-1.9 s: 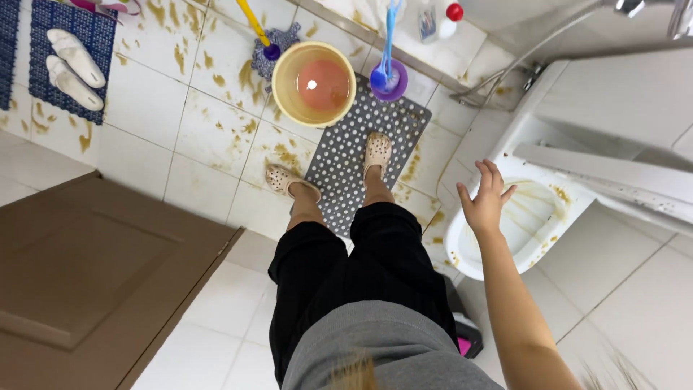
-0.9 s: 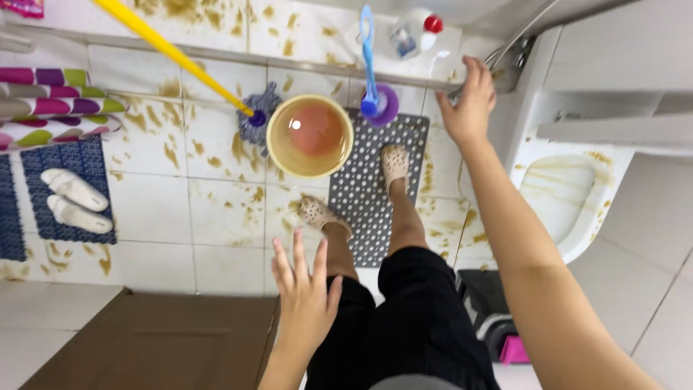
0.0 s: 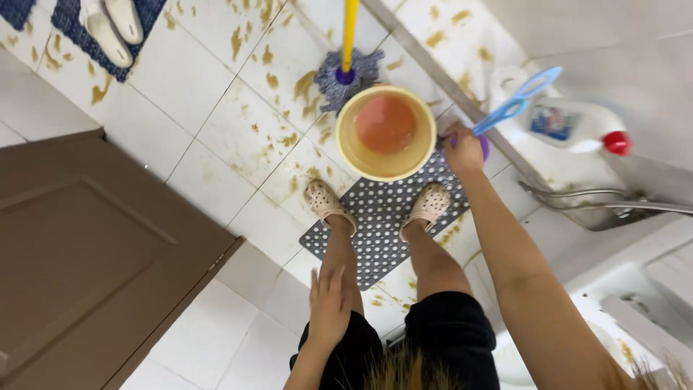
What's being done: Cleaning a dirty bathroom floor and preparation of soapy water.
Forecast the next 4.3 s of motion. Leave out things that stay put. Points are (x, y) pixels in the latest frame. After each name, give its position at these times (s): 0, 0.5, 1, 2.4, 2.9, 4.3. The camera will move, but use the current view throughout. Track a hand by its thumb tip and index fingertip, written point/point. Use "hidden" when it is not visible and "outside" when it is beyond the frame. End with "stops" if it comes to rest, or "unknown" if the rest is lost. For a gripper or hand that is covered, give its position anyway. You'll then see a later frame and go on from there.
yellow plastic bucket: (386, 133) (382, 137) (356, 138) (256, 226) (181, 195) (317, 172)
left hand: (346, 292)/(341, 264) (358, 169)/(352, 167) (328, 181)/(329, 180) (246, 217)/(257, 221) (205, 262)/(212, 258) (310, 209)/(320, 208)
right hand: (444, 143)/(450, 132) (414, 166)/(418, 161) (400, 170)/(402, 165) (289, 238)/(299, 220) (191, 177)/(213, 163) (352, 222)/(349, 215)

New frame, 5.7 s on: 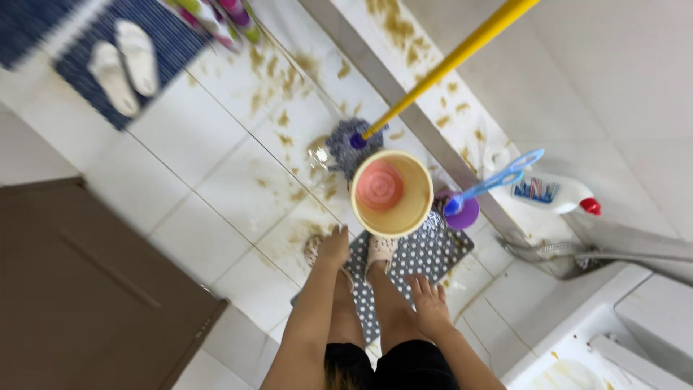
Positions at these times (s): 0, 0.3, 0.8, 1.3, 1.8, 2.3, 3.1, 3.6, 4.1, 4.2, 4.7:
red water dipper: hidden hidden outside outside outside hidden hidden (572, 188) (448, 205) (434, 205) (420, 231)
left hand: (343, 250)/(343, 227) (295, 272)/(301, 252) (201, 289)/(211, 272) (95, 115)/(110, 101) outside outside unknown
right hand: (405, 310)/(409, 279) (421, 306)/(430, 274) (419, 149)/(427, 135) outside outside outside unknown

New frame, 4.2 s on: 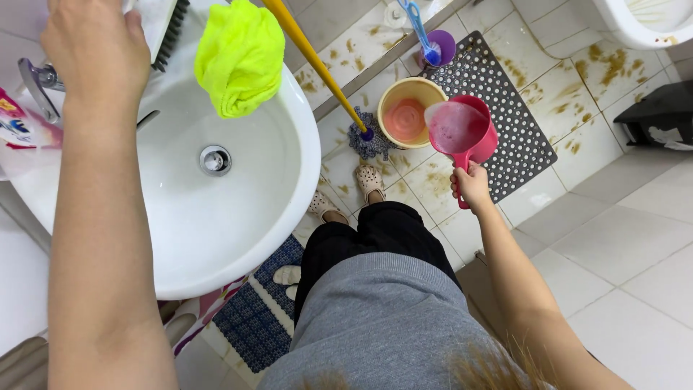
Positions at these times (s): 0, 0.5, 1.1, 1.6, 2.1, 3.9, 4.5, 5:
red water dipper: (462, 130) (486, 138) (542, 112) (104, 245) (107, 192) outside outside (101, 205)
white scrub brush: (160, 27) (171, 38) stops
pink Surf detergent packet: (17, 122) (17, 122) (17, 122) (17, 122) (17, 122) outside outside outside
chrome faucet lever: (39, 89) (39, 89) (39, 89) (66, 90) (76, 63) hidden (106, 64) (106, 64)
left hand: (127, 28)/(121, 1) (116, 76)/(91, 35) (94, 142)/(75, 110) (65, 103)/(63, 94) (94, 92)/(80, 82) outside (111, 230)/(105, 206) (66, 287)/(38, 276)
right hand: (454, 169)/(451, 166) (462, 170)/(468, 172) (481, 168)/(505, 148) (247, 254)/(240, 240) (223, 186)/(220, 180) (142, 216)/(97, 155) (128, 215)/(110, 189) (221, 207)/(228, 180)

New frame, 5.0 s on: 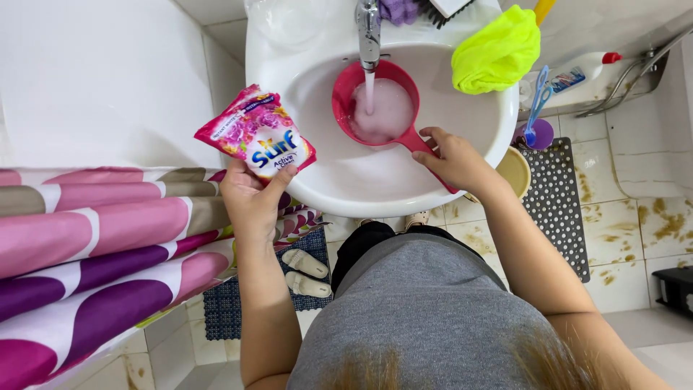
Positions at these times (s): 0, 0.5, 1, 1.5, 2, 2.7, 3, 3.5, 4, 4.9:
red water dipper: (377, 104) (375, 104) (375, 104) (423, 104) outside (681, 195) (652, 198) (646, 198) (645, 196) (645, 190)
pink Surf detergent packet: (260, 135) (269, 140) (276, 143) (301, 128) (577, 160) (572, 153) (570, 154) (588, 155) (578, 155) (581, 162)
left hand: (292, 166)/(270, 146) (298, 168)/(276, 148) (301, 165)/(279, 144) (324, 167)/(297, 132) (583, 169)/(569, 142) (573, 160)/(568, 149) (570, 160)/(569, 147) (583, 154)/(591, 144) (578, 159)/(582, 147) (589, 161)/(583, 154)
right hand: (416, 155)/(422, 136) (397, 5)/outside (414, 72)/(434, 33) (441, 165)/(446, 174) outside (688, 237)/(680, 235) (659, 231)/(654, 230) (650, 227)/(646, 226) (651, 224)/(647, 224) (649, 220)/(647, 218)

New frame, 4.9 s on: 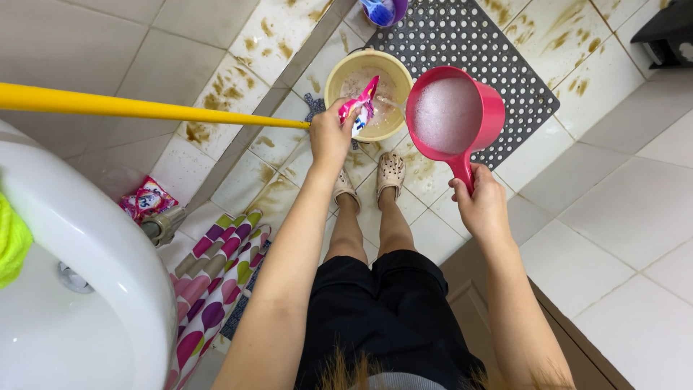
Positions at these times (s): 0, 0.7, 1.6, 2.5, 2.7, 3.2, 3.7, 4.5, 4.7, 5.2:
red water dipper: (455, 114) (454, 111) (468, 97) (486, 104) (405, 130) outside outside (21, 349) stops
pink Surf detergent packet: (361, 107) (360, 104) (353, 102) (336, 122) (329, 123) (321, 138) (314, 136) (319, 166) stops
left hand: (359, 110)/(351, 100) (359, 114)/(352, 100) (352, 109)/(346, 98) (320, 127)/(327, 118) (315, 129)/(320, 120) (311, 138)/(318, 129) (305, 141)/(309, 130) (317, 150)/(313, 143) (318, 153)/(316, 148) (325, 150)/(321, 146)
right hand: (457, 181)/(461, 170) (450, 179)/(460, 167) (455, 181)/(464, 166) (466, 210)/(467, 180) (423, 248)/(421, 223) outside (30, 341)/outside (326, 154)/(320, 156) (327, 155)/(321, 159) (328, 160)/(327, 163)

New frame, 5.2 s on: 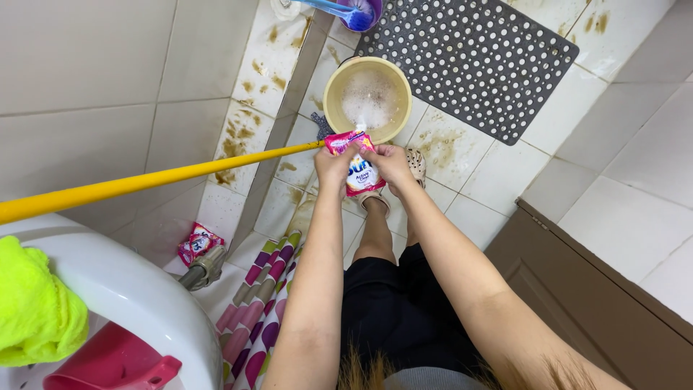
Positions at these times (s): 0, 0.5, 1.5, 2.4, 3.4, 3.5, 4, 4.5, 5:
pink Surf detergent packet: (355, 164) (362, 156) (356, 144) (356, 150) (358, 150) (358, 152) (355, 148) (362, 148) (367, 144)
left hand: (357, 144)/(353, 141) (357, 145)/(355, 145) (346, 138)/(340, 145) (354, 142)/(337, 149) (358, 142)/(343, 147) (356, 142)/(344, 153) (350, 147)/(337, 150) (354, 159)/(357, 170) (358, 157)/(356, 160)
right hand: (362, 153)/(362, 156) (377, 141)/(374, 147) (368, 146)/(365, 146) (372, 153)/(364, 166) (370, 158)/(358, 160) (369, 159)/(357, 162) (362, 159)/(360, 155) (362, 163)/(359, 158) (367, 162)/(366, 152)

